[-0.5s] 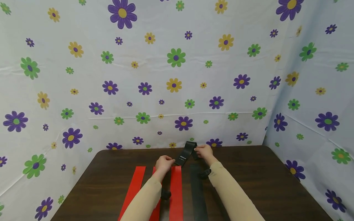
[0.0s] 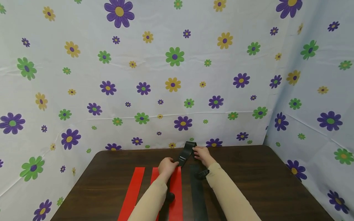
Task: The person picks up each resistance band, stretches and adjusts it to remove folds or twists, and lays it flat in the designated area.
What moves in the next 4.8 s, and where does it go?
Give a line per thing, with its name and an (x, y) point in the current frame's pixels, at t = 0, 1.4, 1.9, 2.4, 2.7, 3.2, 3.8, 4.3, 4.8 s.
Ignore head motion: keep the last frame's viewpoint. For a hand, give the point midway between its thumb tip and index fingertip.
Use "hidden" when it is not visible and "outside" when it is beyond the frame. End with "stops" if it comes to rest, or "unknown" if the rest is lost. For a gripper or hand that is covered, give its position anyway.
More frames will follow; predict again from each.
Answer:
left hand: (175, 163) (176, 162) (181, 156) (181, 159) (179, 154) (180, 148) (180, 151) (178, 159) (180, 169)
right hand: (195, 149) (191, 148) (193, 148) (190, 155) (190, 157) (185, 156) (193, 145) (198, 136) (198, 134)

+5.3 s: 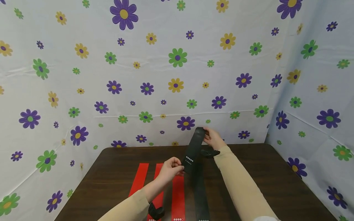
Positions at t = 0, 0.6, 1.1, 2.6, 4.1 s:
black resistance band: (194, 147) (196, 148) (199, 147) (217, 165) (224, 187)
left hand: (182, 168) (180, 174) (183, 171) (211, 199) outside
right hand: (204, 128) (208, 125) (212, 123) (223, 137) (221, 156)

